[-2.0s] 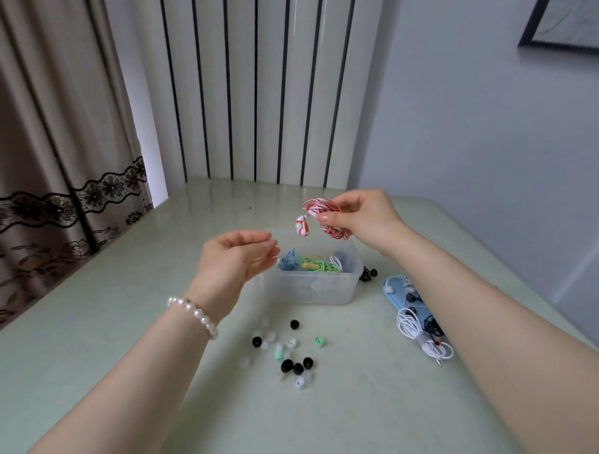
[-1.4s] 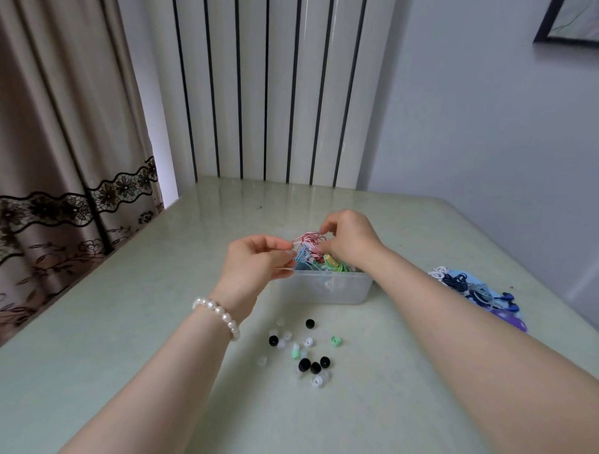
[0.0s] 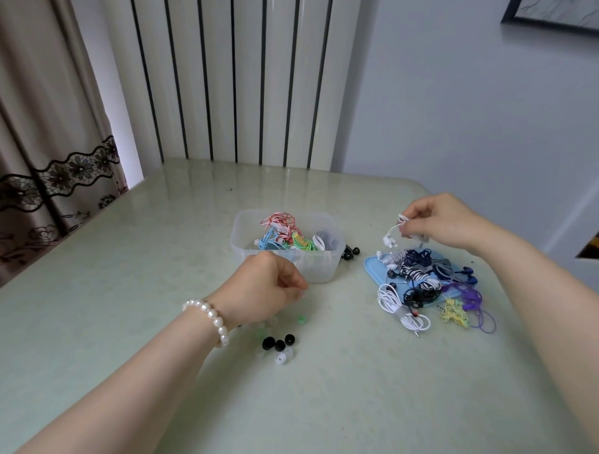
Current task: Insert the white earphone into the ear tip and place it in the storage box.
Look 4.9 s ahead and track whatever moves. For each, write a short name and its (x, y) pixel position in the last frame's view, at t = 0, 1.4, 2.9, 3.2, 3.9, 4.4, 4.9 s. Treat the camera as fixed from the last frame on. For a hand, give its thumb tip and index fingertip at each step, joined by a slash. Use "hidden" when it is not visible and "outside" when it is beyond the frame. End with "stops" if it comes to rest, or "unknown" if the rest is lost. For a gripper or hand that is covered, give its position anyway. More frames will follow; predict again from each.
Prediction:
white earphones in a tight bundle: (405, 232) (351, 313) (355, 301) (357, 301) (356, 302) (353, 303) (353, 285)
left hand: (302, 288)/(310, 290) (279, 319)/(281, 318) (309, 282)/(320, 267) (313, 279)/(319, 266) (315, 283)/(321, 273) (314, 279)/(319, 275) (319, 277)/(320, 270)
right hand: (400, 229)/(399, 230) (319, 289)/(312, 283) (324, 271)/(317, 261) (324, 269)/(318, 251) (321, 271)/(317, 260) stops

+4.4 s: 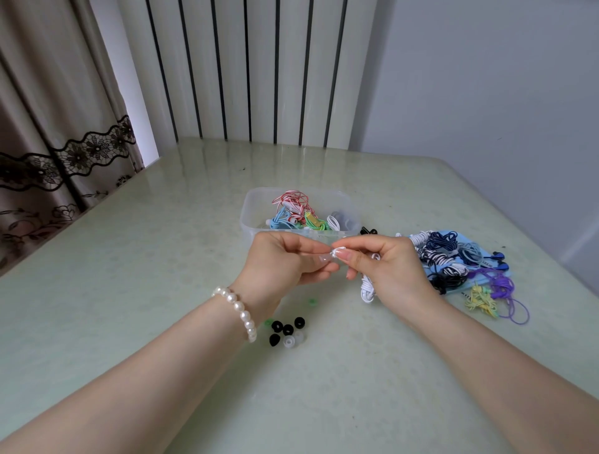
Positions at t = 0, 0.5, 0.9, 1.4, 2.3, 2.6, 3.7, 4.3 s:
white earphones in a tight bundle: (368, 286) (368, 267) (368, 261) (369, 279) (364, 287) (370, 290) (379, 290) (385, 285)
translucent white ear tip: (331, 255) (334, 250) (336, 247) (336, 242) (332, 249) (332, 262) (335, 273) (357, 284)
translucent white ear tip: hidden hidden hidden hidden hidden (261, 310) (325, 253) (335, 255)
left hand: (327, 260)/(332, 256) (332, 258)/(334, 251) (334, 256)/(337, 249) (328, 246)/(337, 240) (324, 248)/(329, 250) (268, 257)/(270, 254) (321, 257)/(326, 253) (328, 262)/(335, 256)
right hand: (335, 252)/(331, 244) (337, 249)/(333, 240) (342, 245)/(333, 235) (342, 242)/(336, 232) (342, 255)/(329, 243) (339, 265)/(332, 249) (346, 250)/(340, 250) (351, 250)/(351, 252)

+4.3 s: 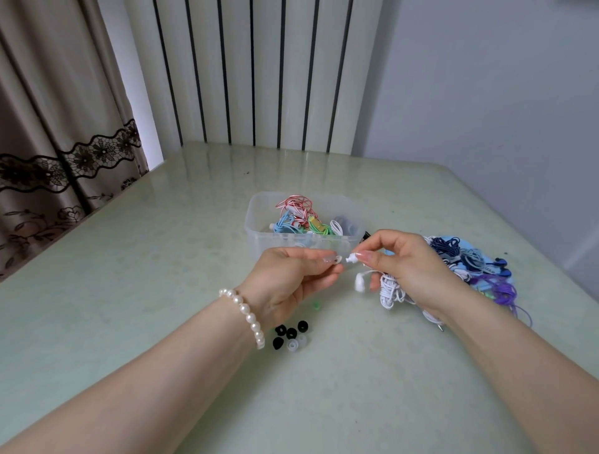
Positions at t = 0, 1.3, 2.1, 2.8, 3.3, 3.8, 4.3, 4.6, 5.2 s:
white earphones in a tight bundle: (387, 289) (389, 300) (376, 296) (383, 229) (337, 221) (331, 214) stops
white earphones with a grey strap: (427, 314) (427, 314) (427, 314) (427, 314) (427, 314) (427, 314) (438, 293) (414, 232) (414, 271)
translucent white ear tip: (360, 288) (363, 302) (357, 293) (354, 223) hidden hidden hidden hidden hidden
translucent white ear tip: (339, 259) (345, 271) (344, 255) (351, 199) hidden hidden hidden hidden hidden
left hand: (331, 266)/(338, 260) (337, 272)/(343, 269) (334, 261)/(344, 253) (300, 263)/(304, 261) (304, 272)/(305, 274) (305, 279)/(307, 274) (305, 277)/(308, 273) (309, 268)/(312, 268) (337, 274)/(345, 263)
right hand: (355, 254)/(355, 256) (351, 264)/(353, 267) (350, 251)/(346, 258) (362, 200)/(357, 192) (328, 197)/(325, 192) (380, 245)/(403, 237) (404, 267)/(417, 261) (380, 229)/(387, 219) (376, 241)/(378, 225)

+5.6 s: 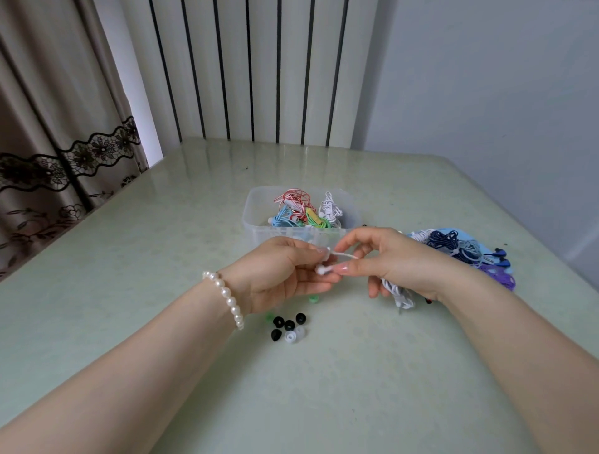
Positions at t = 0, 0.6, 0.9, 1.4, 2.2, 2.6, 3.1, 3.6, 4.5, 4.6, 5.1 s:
white earphones with a grey strap: (396, 291) (397, 288) (397, 289) (383, 295) (381, 292) (379, 293) (382, 295) (386, 297) (386, 299) (387, 299) (383, 304)
translucent white ear tip: (277, 305) (277, 305) (277, 305) (277, 305) (277, 305) (280, 306) (304, 280) (329, 252) stops
left hand: (328, 257)/(340, 263) (326, 250)/(341, 261) (331, 268)/(343, 263) (329, 259)/(331, 265) (280, 297)/(283, 286) (285, 302)/(285, 299) (310, 259)/(308, 260) (320, 261)/(328, 253) stops
right hand: (332, 266)/(332, 254) (335, 264)/(337, 263) (339, 253)/(342, 255) (329, 250)/(335, 251) (347, 236)/(348, 243) (345, 240)/(347, 246) (343, 242)/(347, 251) (340, 241)/(345, 248) (338, 247)/(344, 251) stops

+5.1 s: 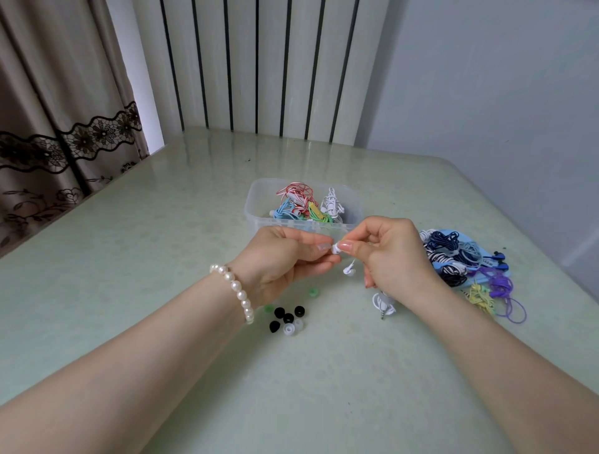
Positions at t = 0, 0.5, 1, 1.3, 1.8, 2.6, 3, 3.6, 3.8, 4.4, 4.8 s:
translucent white ear tip: (334, 249) (337, 237) (334, 242) (346, 216) hidden hidden hidden hidden hidden hidden hidden
translucent white ear tip: hidden hidden hidden hidden hidden (257, 293) (258, 287) (312, 255) (325, 248) (326, 242) (328, 243)
left hand: (325, 253)/(332, 247) (325, 245)/(335, 236) (330, 249)/(334, 238) (331, 237)/(343, 243) (331, 245)/(343, 241) (257, 269)/(261, 265) (254, 281)/(259, 280) (309, 259)/(311, 254) (320, 253)/(322, 249) (319, 246)/(326, 239) (319, 248)/(326, 240)
right hand: (339, 240)/(346, 246) (343, 230)/(347, 236) (338, 233)/(343, 246) (353, 214)/(354, 225) (342, 239)/(337, 235) (332, 238)/(337, 239) (331, 240)/(335, 243) (332, 239)/(335, 243) (335, 236)/(338, 240) stops

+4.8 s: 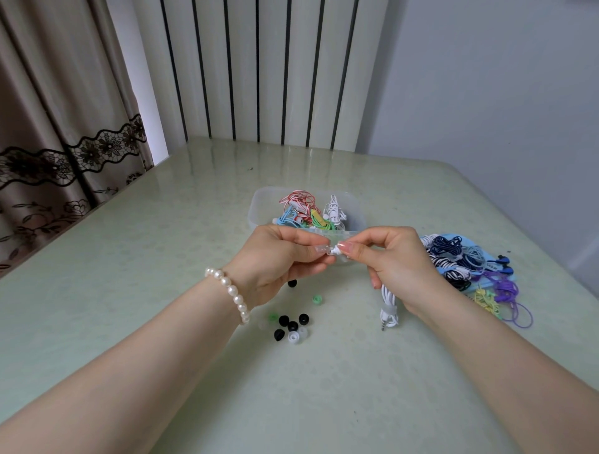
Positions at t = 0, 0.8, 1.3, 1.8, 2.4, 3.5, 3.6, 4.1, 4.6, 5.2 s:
white earphones with a grey strap: (388, 307) (387, 314) (383, 316) (393, 297) (370, 182) (340, 221) stops
white coiled earphones: (427, 241) (427, 241) (427, 241) (427, 241) (427, 241) (412, 245) (413, 241) (417, 214) (400, 284) (386, 306)
translucent white ear tip: (330, 251) (336, 247) (337, 241) (350, 223) hidden hidden hidden hidden hidden hidden
left hand: (322, 255)/(328, 248) (329, 255)/(336, 245) (332, 248)/(338, 240) (311, 241)/(313, 244) (310, 268)/(300, 277) (317, 281)/(309, 288) (316, 282)/(308, 288) (314, 281)/(309, 286) (319, 301)/(326, 283) (265, 283)/(281, 275)
right hand: (339, 243)/(343, 248) (337, 238)/(342, 246) (342, 236)/(339, 240) (361, 215)/(355, 231) (358, 91)/(345, 127) (413, 245)/(402, 244) (415, 244)/(399, 244) (414, 193)/(393, 192) (354, 275)/(337, 265) (335, 282)/(326, 280)

